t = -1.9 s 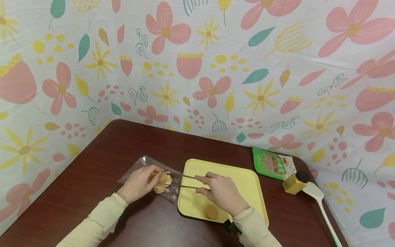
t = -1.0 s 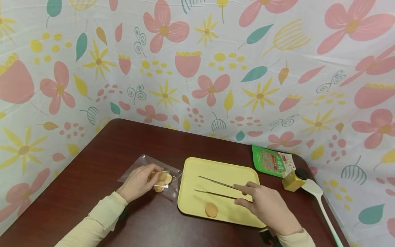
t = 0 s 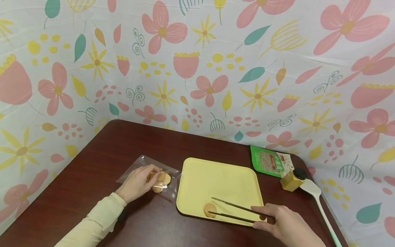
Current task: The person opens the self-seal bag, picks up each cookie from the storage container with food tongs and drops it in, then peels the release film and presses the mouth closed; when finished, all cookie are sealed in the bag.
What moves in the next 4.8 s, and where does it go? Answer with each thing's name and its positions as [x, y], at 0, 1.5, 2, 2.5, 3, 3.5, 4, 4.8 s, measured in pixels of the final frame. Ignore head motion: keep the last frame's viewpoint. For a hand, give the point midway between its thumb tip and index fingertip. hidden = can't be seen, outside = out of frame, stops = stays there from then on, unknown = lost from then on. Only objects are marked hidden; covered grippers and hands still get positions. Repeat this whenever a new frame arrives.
metal food tongs: [241, 213] [241, 212] [241, 214] [242, 214] [239, 207] [228, 199] [213, 195] [204, 192]
round golden cookie: [210, 210] [211, 208] [212, 208] [212, 207] [210, 199] [199, 192] [186, 188] [175, 188]
right hand: [258, 219] [257, 219] [257, 219] [257, 219] [255, 212] [243, 204] [228, 198] [217, 195]

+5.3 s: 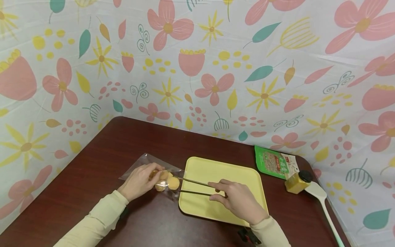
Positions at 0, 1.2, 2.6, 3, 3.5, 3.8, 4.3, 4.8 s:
metal food tongs: [201, 188] [190, 183] [185, 185] [191, 186] [219, 185] [241, 184] [273, 193] [285, 205]
round golden cookie: [173, 183] [163, 179] [160, 182] hidden hidden hidden hidden hidden
right hand: [215, 192] [202, 186] [196, 186] [204, 188] [232, 189] [255, 190] [287, 203] [299, 214]

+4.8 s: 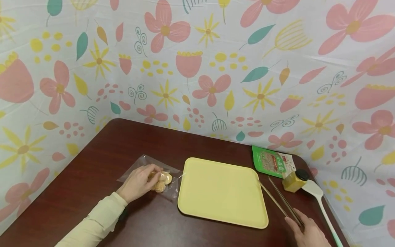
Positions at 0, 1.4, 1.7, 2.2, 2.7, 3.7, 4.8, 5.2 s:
clear self-seal bag with cookies: [156, 176] [155, 176] [155, 176] [155, 177] [156, 176] [158, 177] [161, 169] [163, 171]
metal food tongs: [283, 203] hidden [283, 214] stops
left hand: [167, 174] [164, 172] [162, 170] [157, 168] [155, 165] [155, 166] [162, 162] [167, 161]

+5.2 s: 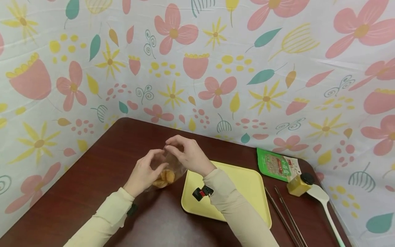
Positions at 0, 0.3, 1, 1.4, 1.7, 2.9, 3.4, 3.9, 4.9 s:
clear self-seal bag with cookies: [168, 169] [163, 166] [162, 165] [162, 165] [159, 162] [166, 163] [163, 158] [163, 163] [164, 163]
left hand: [172, 159] [166, 156] [163, 156] [162, 156] [155, 153] [159, 160] [154, 151] [153, 153] [156, 152]
right hand: [173, 146] [183, 152] [180, 163] [179, 160] [184, 153] [187, 151] [187, 149] [190, 149] [191, 148]

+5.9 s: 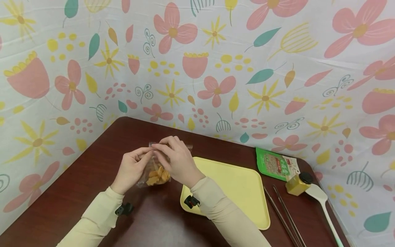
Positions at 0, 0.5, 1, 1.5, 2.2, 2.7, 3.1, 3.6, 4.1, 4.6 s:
left hand: [162, 152] [164, 155] [166, 156] stops
right hand: [160, 149] [159, 150] [161, 149] [162, 149] [161, 151] [162, 149] [164, 148] [165, 147] [168, 146] [172, 144]

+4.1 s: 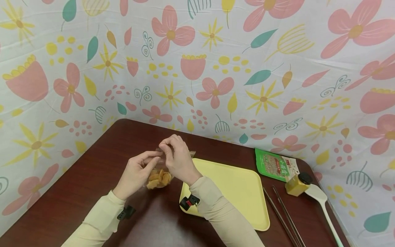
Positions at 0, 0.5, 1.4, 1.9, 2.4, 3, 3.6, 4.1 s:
thin release film strip: hidden hidden [171, 150] [173, 150] [175, 149] [178, 148] [183, 148] [187, 146]
right hand: [166, 147] [170, 145] [181, 140] [189, 136] [196, 134] [202, 134] [209, 133] [215, 132]

